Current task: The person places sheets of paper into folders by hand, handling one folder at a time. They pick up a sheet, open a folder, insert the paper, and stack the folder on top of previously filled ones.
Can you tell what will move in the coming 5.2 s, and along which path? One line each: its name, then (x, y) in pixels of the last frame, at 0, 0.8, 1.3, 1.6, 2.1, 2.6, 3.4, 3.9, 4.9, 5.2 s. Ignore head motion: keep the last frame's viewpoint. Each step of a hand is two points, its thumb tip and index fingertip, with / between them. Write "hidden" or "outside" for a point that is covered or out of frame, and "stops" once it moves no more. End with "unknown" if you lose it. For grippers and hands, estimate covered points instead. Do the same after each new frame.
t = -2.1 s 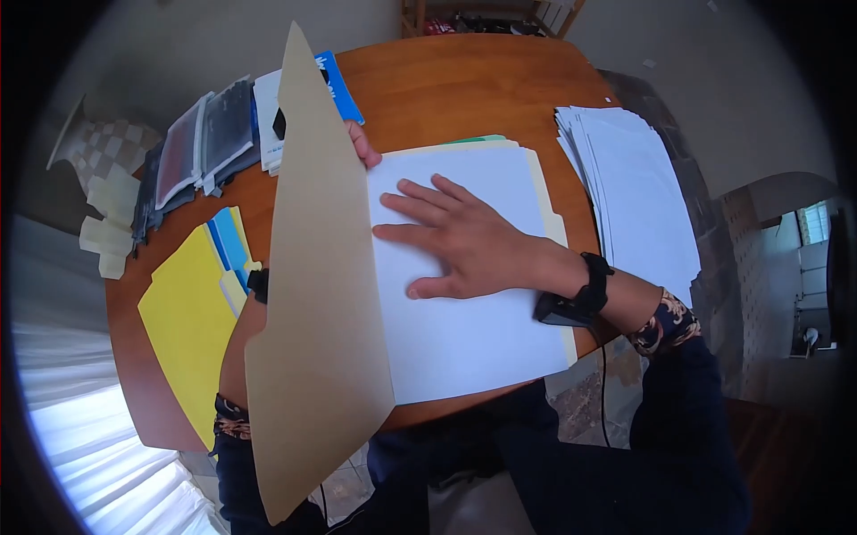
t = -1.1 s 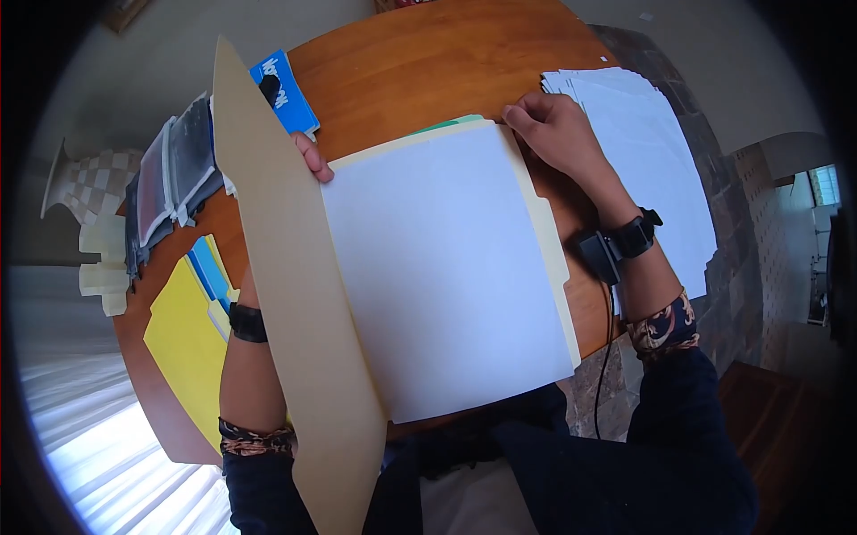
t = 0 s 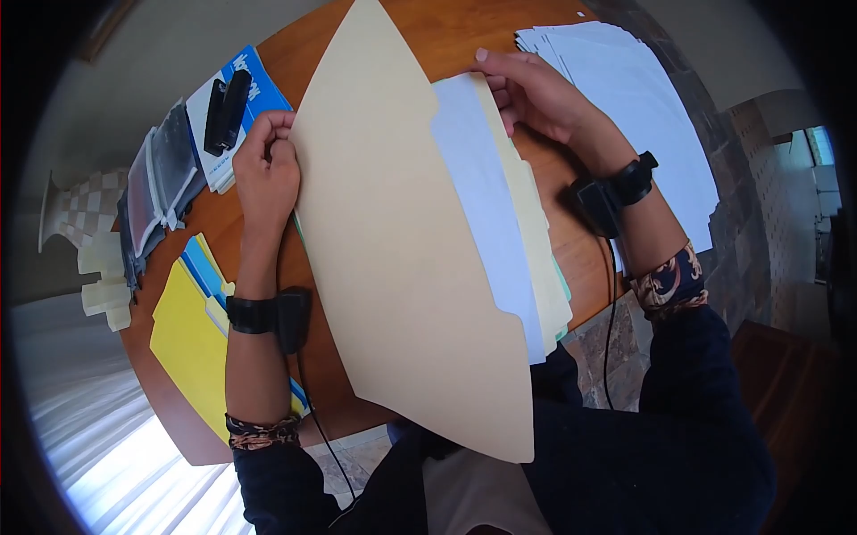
manila folder: (402, 247) (417, 239) (419, 228) (415, 226) (419, 227) (424, 228) (436, 230) (432, 217) stops
left hand: (280, 144)/(297, 123) (300, 130)/(296, 104) (296, 121)/(291, 102) (304, 126)/(300, 110) (314, 127)/(310, 111) (316, 128)/(316, 111) (315, 129)/(316, 106) (315, 125)/(299, 88) (323, 126)/(305, 86) (322, 130)/(308, 88)
right hand: (478, 56)/(461, 86) (472, 86)/(464, 97) (483, 72)/(474, 82) (485, 69)/(481, 80) (487, 66)/(472, 75) (489, 64)/(473, 75) (488, 63)/(477, 73) (497, 58)/(482, 61) (484, 81)/(464, 46) (484, 83)/(463, 49)

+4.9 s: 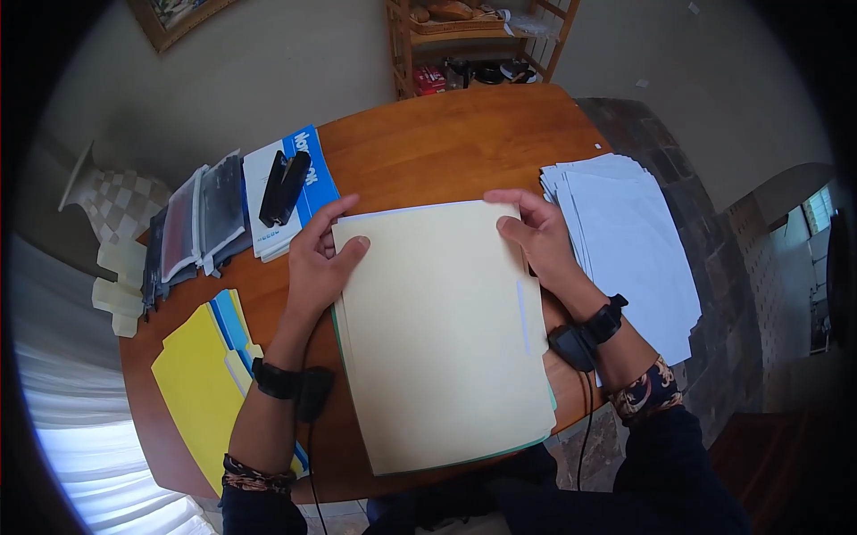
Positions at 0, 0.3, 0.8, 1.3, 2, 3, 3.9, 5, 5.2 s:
manila folder: (442, 332) (443, 334) (448, 336) (450, 331) (447, 328) (443, 318) (221, 402) (200, 367) (200, 367)
left hand: (365, 240)/(355, 198) (363, 243)/(357, 200) (365, 243)/(353, 197) (363, 246)/(352, 200) (358, 241)/(350, 207) (377, 235)/(363, 193) (170, 400)/(168, 380) (428, 271)/(407, 230) (426, 266)/(404, 223)
right hand: (502, 223)/(491, 187) (501, 224)/(489, 190) (501, 223)/(491, 187) (503, 223)/(493, 187) (512, 209)/(496, 183) (514, 205)/(503, 180) (520, 188)/(500, 179) (510, 205)/(502, 198) (511, 209)/(504, 198)

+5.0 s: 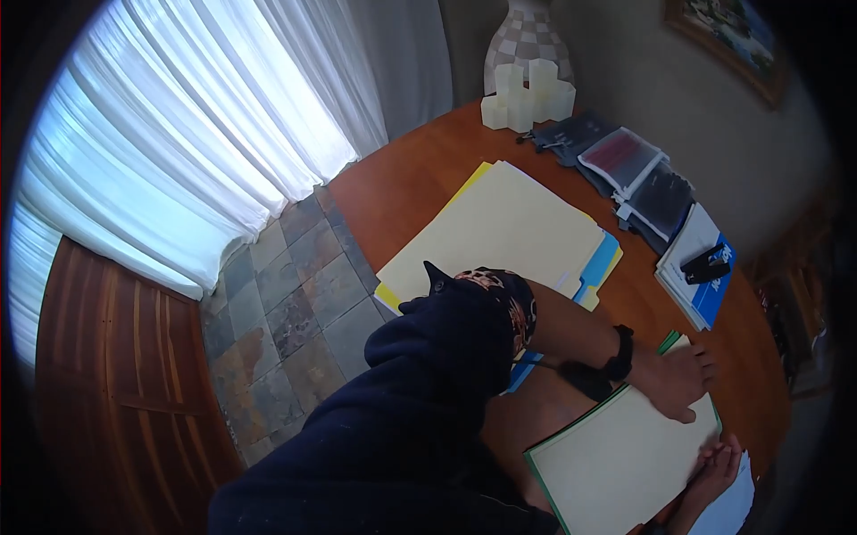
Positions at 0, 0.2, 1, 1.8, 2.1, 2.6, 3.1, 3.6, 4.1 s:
manila folder: (619, 461) (619, 461) (619, 461) (619, 461) (619, 461) (631, 455) (636, 448) (635, 391) (610, 352)
white sheet of paper: (731, 506) (731, 506) (731, 506) outside outside outside outside (661, 476) (647, 457)
left hand: (683, 415)/(701, 384) (686, 413)/(707, 379) (692, 408)/(713, 398) (694, 407)/(716, 397) (693, 403)/(714, 394) (696, 401)/(716, 396) (711, 352)/(720, 362) (729, 346)/(721, 345) (713, 324)/(709, 335)
right hand: (728, 446)/(729, 437) (725, 448)/(727, 437) (737, 471)/(748, 458) (691, 521)/(711, 521) (703, 526)/(709, 527) (728, 531)/(725, 532) (729, 506)/(724, 505) (661, 469)/(693, 441) (636, 452)/(673, 421)

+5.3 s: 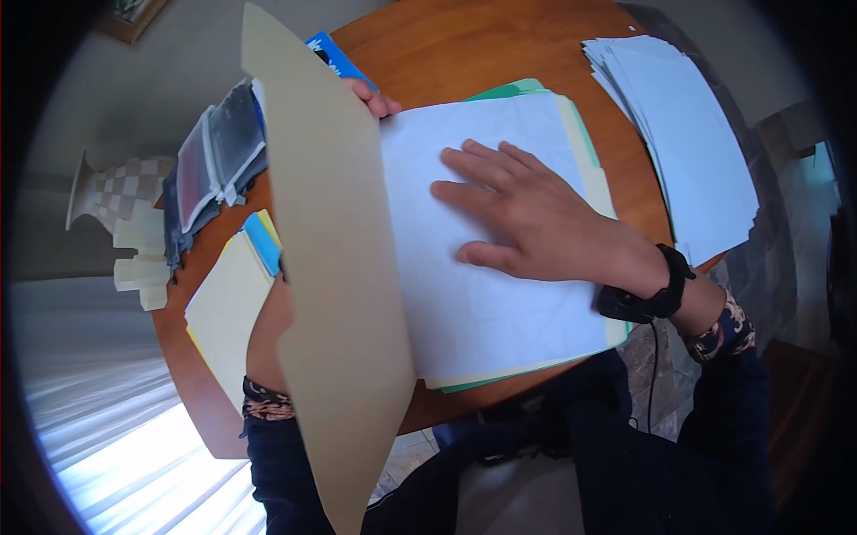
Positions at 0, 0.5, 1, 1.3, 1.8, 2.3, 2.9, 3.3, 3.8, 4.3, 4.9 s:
manila folder: (341, 267) (504, 237) (498, 234) (495, 231) (509, 224) (431, 148) (247, 366) (240, 342) stops
white sheet of paper: (686, 144) (686, 144) (686, 144) (686, 144) (686, 144) (686, 144) (686, 144) (686, 144) (686, 144) (686, 144) (693, 164)
left hand: (347, 117)/(361, 103) (391, 123)/(402, 93) (391, 120)/(403, 94) (384, 118)/(397, 93) (417, 97)/(404, 70) (332, 97)/(326, 76) (195, 353)/(191, 336) (217, 362)/(188, 353) (499, 167)/(473, 113) (479, 164)/(448, 117) (476, 167)/(456, 131)
right hand: (473, 233)/(460, 174) (597, 57)/(572, 80) (582, 86)/(574, 108) (581, 86)/(571, 114) (595, 88)/(585, 100) (608, 80)/(590, 79) (587, 85)/(573, 93) (584, 86)/(570, 91) (589, 91)/(573, 96) (611, 85)/(593, 84) (636, 141)/(655, 94)

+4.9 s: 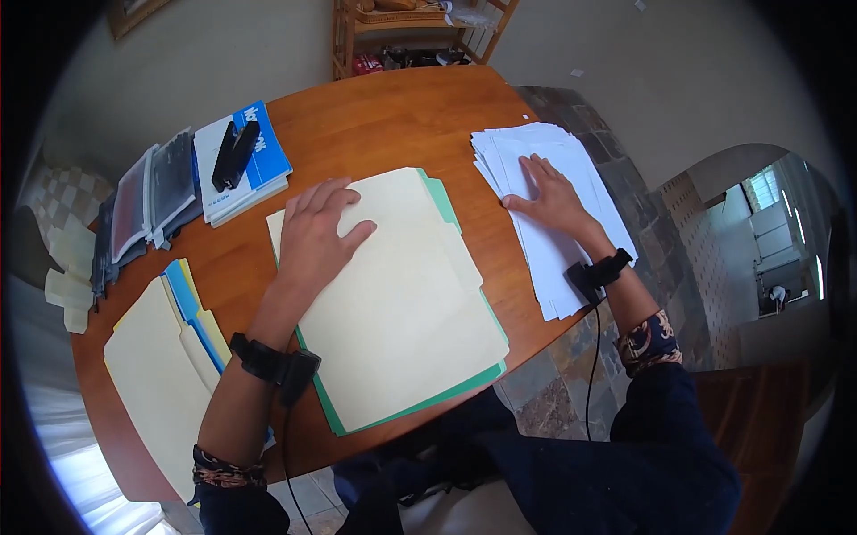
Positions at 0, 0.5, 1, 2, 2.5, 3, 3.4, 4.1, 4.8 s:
manila folder: (391, 297) (394, 296) (396, 295) (292, 327) (254, 335) (260, 333) (234, 389) (229, 359) (271, 330)
white sheet of paper: (556, 214) (558, 217) (556, 222) (401, 287) (390, 297) (384, 281) (385, 290) (381, 295) (395, 286)
left hand: (364, 227)/(351, 197) (359, 223)/(348, 192) (315, 207)/(324, 192) (275, 192)/(278, 208) (265, 192)/(269, 208) (253, 197)/(264, 197) (240, 195)/(255, 192) (241, 199)/(256, 197) (263, 190)/(269, 199)
right hand: (504, 203)/(527, 162) (511, 199)/(527, 166) (534, 182)/(537, 177) (417, 310)/(394, 261) (405, 322)/(372, 286) (396, 261)/(374, 218) (394, 258)/(375, 213) (396, 257)/(383, 203) (413, 218)/(424, 162)

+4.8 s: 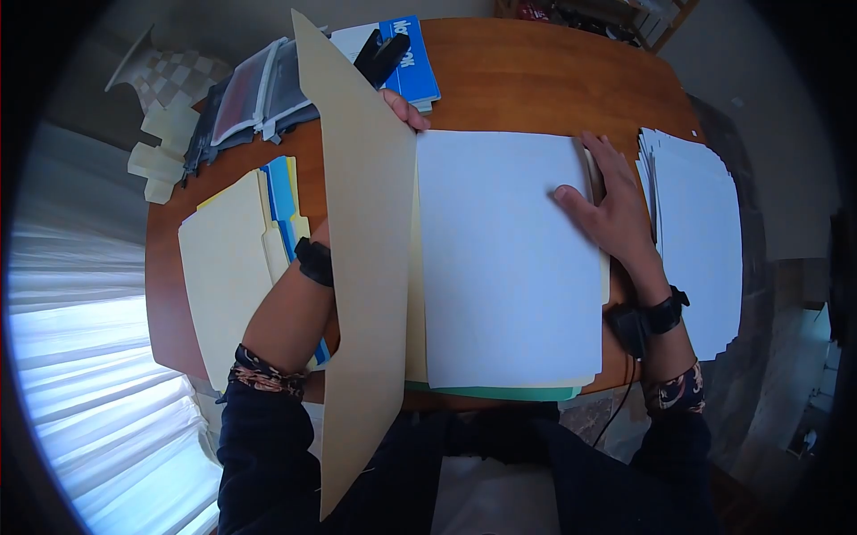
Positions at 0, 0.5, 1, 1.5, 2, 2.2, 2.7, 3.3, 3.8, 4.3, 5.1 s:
manila folder: (364, 254) (378, 262) (321, 268) (332, 271) (340, 270) (343, 268) (354, 275) (363, 275) (363, 276) (366, 274) (402, 272)
white sheet of paper: (512, 257) (525, 261) (534, 266) (535, 274) (536, 272) (531, 264) (524, 268) (517, 272) (518, 274) (519, 277) (522, 281)
left hand: (396, 109)/(402, 121) (404, 111)/(415, 123) (396, 138)/(403, 126) (405, 145)/(414, 131) (403, 140)/(413, 127) (399, 135)/(415, 126) (402, 133)/(418, 129) (404, 128)/(415, 130) (405, 126)/(416, 132) (400, 105)/(414, 115) (437, 114)/(441, 128)
right hand: (557, 193)/(586, 137) (563, 196)/(590, 143) (587, 170)/(605, 145) (580, 181)/(602, 149) (604, 164)/(614, 183) (607, 165)/(616, 189) (600, 166)/(604, 189) (591, 167)/(591, 186) (590, 170)/(591, 187) (589, 173)/(589, 185) (624, 151)/(612, 143)

